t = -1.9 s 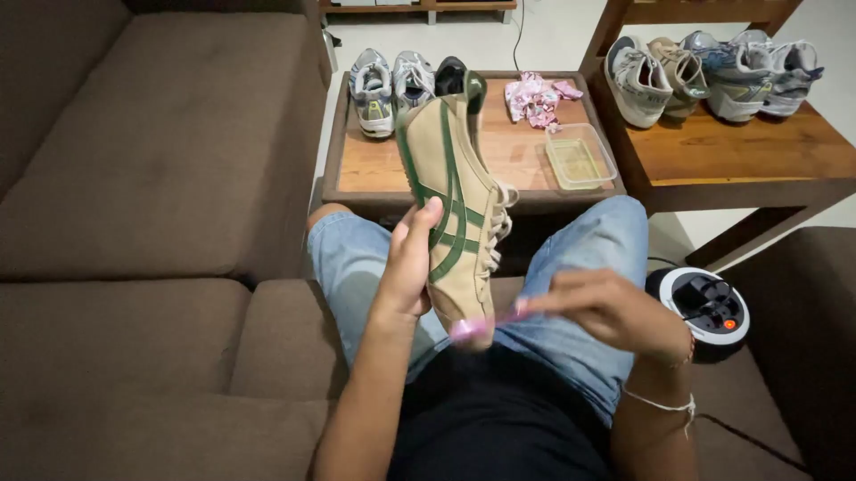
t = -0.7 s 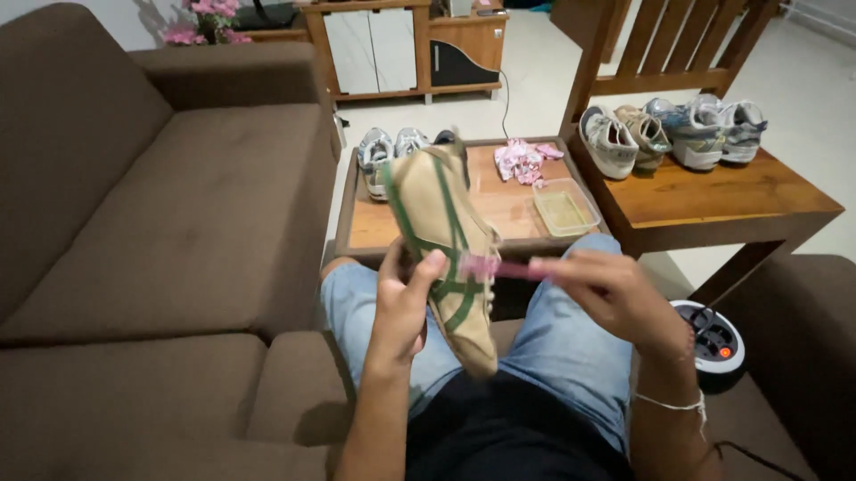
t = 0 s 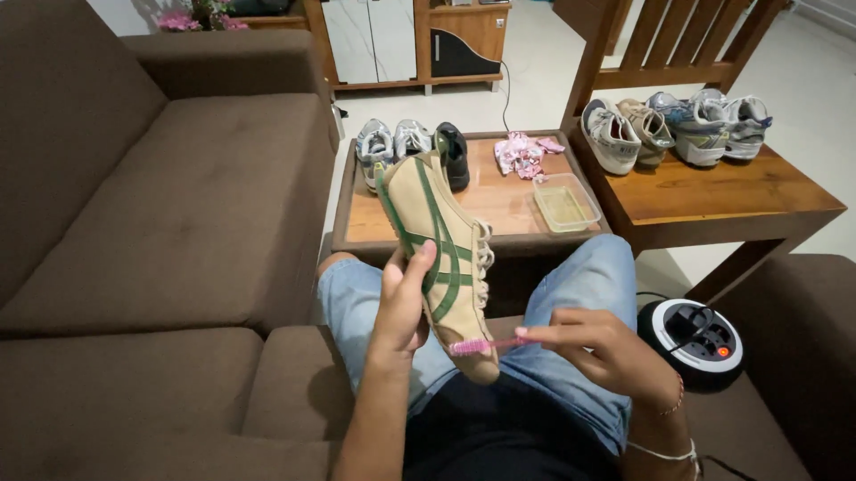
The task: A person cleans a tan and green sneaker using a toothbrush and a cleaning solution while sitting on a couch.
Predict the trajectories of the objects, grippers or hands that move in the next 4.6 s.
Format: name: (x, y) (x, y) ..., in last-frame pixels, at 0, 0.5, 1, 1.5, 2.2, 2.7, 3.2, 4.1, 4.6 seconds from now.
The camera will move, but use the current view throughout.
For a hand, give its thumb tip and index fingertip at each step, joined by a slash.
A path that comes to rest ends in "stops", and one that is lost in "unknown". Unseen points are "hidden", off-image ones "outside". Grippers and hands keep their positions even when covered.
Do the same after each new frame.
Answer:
tan sneaker with green stripes: (436, 262) (434, 260) (425, 258) (415, 272) (421, 300) (434, 263) (434, 260) (419, 274) (432, 275)
pink toothbrush: (503, 343) (498, 311) (497, 340) (589, 206) (578, 215) (536, 219) (503, 315) (499, 298) (500, 326)
left hand: (430, 244)/(437, 230) (426, 236)/(433, 229) (415, 237)/(418, 233) (395, 252)/(417, 252) (402, 282)/(423, 286) (413, 231)/(439, 235) (427, 236)/(418, 217) (398, 256)/(423, 236) (421, 263)/(416, 237)
right hand: (546, 343)/(515, 332) (542, 312)/(508, 301) (538, 327)/(505, 322) (606, 233)/(595, 212) (592, 238)/(583, 223) (557, 244)/(548, 223) (556, 322)/(536, 318) (534, 310)/(511, 291) (543, 329)/(514, 316)

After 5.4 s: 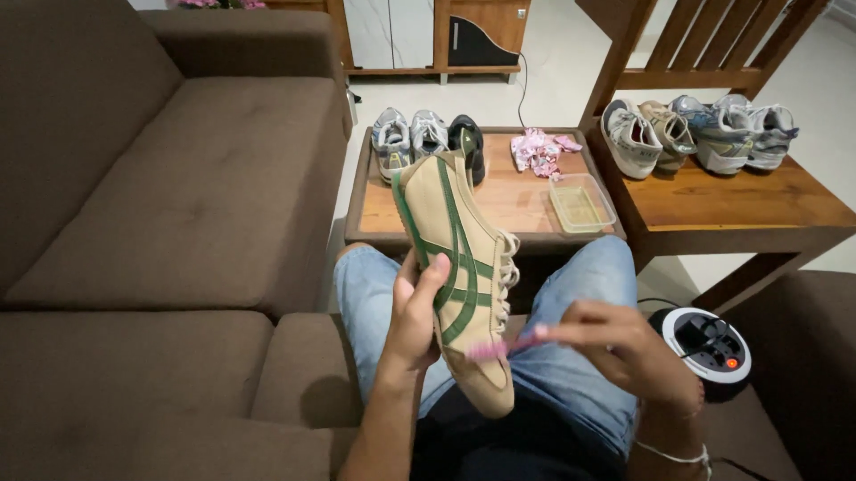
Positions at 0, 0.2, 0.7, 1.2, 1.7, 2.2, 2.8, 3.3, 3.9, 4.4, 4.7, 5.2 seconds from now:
tan sneaker with green stripes: (456, 274) (456, 271) (443, 271) (437, 265) (441, 273) (453, 277) (456, 273) (470, 272) (469, 274) (467, 276) (465, 279) (465, 289)
pink toothbrush: (522, 343) (518, 352) (522, 316) (509, 326) (523, 376) (515, 365) (515, 347) (552, 271) (536, 300) (541, 290) (536, 288) (542, 276)
left hand: (444, 257)/(449, 235) (446, 253)/(448, 233) (427, 241)/(441, 231) (419, 245)/(432, 230) (419, 245)/(451, 237) (430, 252)/(472, 245) (444, 248)/(457, 244) (463, 272)/(463, 243) (460, 273)/(463, 245) (456, 273)/(450, 232) (457, 266)/(455, 234) (450, 264)/(465, 239)
right hand: (564, 340)/(534, 328) (564, 341)/(535, 342) (567, 317)/(532, 313) (555, 326)/(526, 314) (571, 347)/(538, 350) (556, 338)/(527, 349) (560, 325)/(527, 332) (595, 283)/(578, 270) (576, 312)/(560, 292) (582, 296)/(558, 283) (569, 311)/(553, 280) (583, 299)/(562, 274)

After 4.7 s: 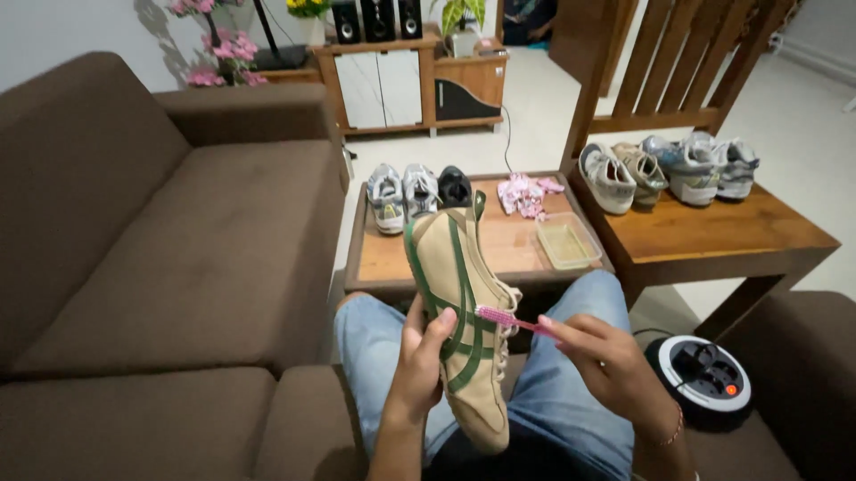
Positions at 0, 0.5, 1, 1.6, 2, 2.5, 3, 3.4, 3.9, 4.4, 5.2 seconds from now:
tan sneaker with green stripes: (460, 321) (460, 329) (484, 336) (485, 325) (476, 327) (487, 299) (463, 313) (456, 308) (406, 301) (400, 315) (411, 318)
pink toothbrush: (527, 325) (531, 313) (516, 329) (530, 311) (528, 317) (557, 294) (531, 328) (516, 346) (546, 320) (573, 238) (583, 238)
left hand: (451, 308)/(448, 278) (444, 307)/(458, 283) (480, 327)/(462, 287) (485, 333)/(465, 290) (470, 328)/(462, 290) (495, 333)/(451, 283) (478, 315)/(439, 302) (471, 313)/(430, 300) (447, 310)/(400, 290) (410, 323)/(384, 301) (423, 326)/(395, 301)
right hand: (561, 346)/(542, 316) (572, 333)/(548, 310) (562, 342)/(535, 323) (573, 324)/(546, 312) (572, 322)/(542, 313) (587, 319)/(567, 298) (570, 340)/(547, 327) (554, 349)/(525, 340) (560, 339)/(552, 333) (588, 258)/(576, 245) (594, 263)/(586, 241)

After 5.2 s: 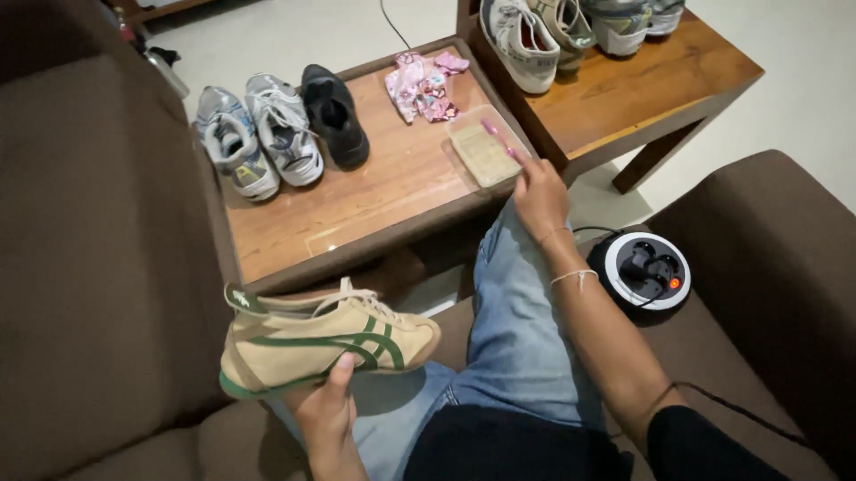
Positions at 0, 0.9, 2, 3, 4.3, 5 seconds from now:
tan sneaker with green stripes: (329, 343) (356, 419) (375, 428) (330, 457) (368, 441) (399, 427)
pink toothbrush: (507, 147) (461, 419) (448, 415) (446, 467) (482, 445) (489, 448)
left hand: (347, 351)/(299, 327) (313, 425)/(304, 352) (321, 416)/(397, 353) outside/(286, 375) (318, 459)/(373, 333) (329, 442)/(408, 323)
right hand: (526, 176)/(511, 150) (498, 407)/(471, 414) (511, 407)/(468, 419) (500, 432)/(462, 465) (530, 423)/(496, 445) (532, 419)/(501, 448)

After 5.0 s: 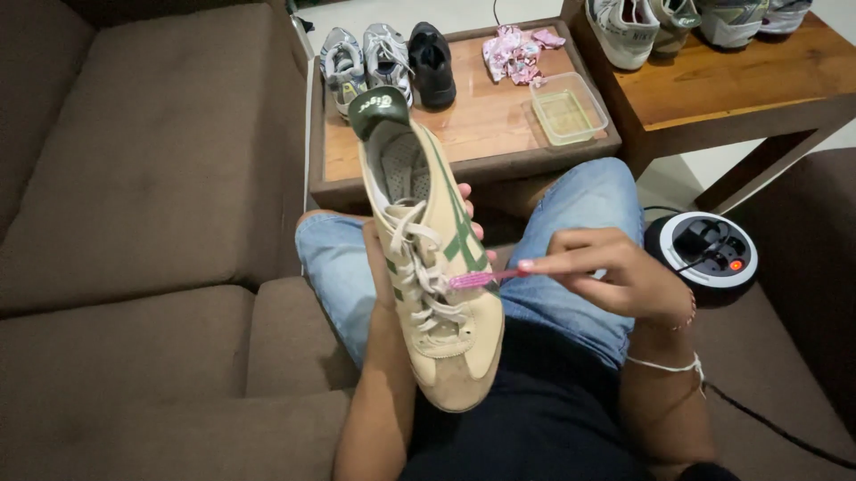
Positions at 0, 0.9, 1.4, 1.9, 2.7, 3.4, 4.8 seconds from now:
tan sneaker with green stripes: (428, 257) (435, 268) (435, 265) (445, 267) (446, 263) (411, 241) (461, 225)
pink toothbrush: (503, 275) (499, 226) (494, 249) (510, 231) (512, 207) (575, 121) (526, 159)
left hand: (370, 239)/(457, 176) (409, 259)/(487, 199) (383, 229)/(469, 193) (383, 231)/(469, 192) (366, 221)/(424, 196) (373, 201)/(410, 189) (458, 237)/(409, 187)
right hand: (548, 265)/(514, 267) (542, 232)/(509, 225) (533, 244)/(498, 237) (543, 239)/(516, 227) (546, 222)/(521, 209) (582, 140)/(575, 128) (585, 174)/(554, 163)

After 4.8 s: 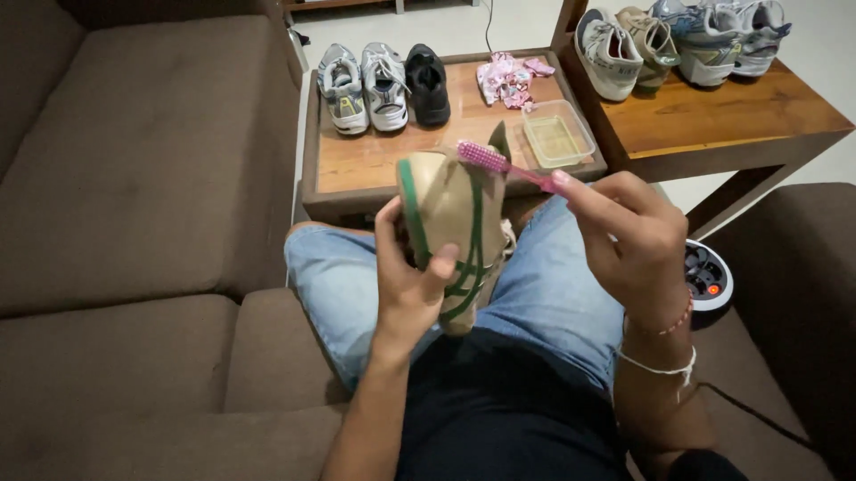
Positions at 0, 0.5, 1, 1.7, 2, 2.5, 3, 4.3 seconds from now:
tan sneaker with green stripes: (457, 234) (441, 233) (409, 229) (412, 234) (411, 236) (454, 239) (406, 212) (384, 256)
pink toothbrush: (524, 172) (511, 257) (487, 295) (527, 232) (527, 233) (561, 195) (548, 127) (570, 129)
left hand: (455, 246)/(407, 196) (469, 241)/(406, 225) (421, 241)/(379, 234) (428, 246)/(397, 240) (422, 254)/(396, 245) (480, 247)/(439, 225) (445, 236)/(372, 197) (346, 236)/(387, 188)
right hand: (579, 189)/(550, 177) (552, 265)/(535, 252) (536, 280)/(511, 281) (558, 247)/(541, 233) (560, 250)/(540, 232) (538, 230)/(539, 194) (555, 168)/(546, 142) (577, 153)/(571, 130)

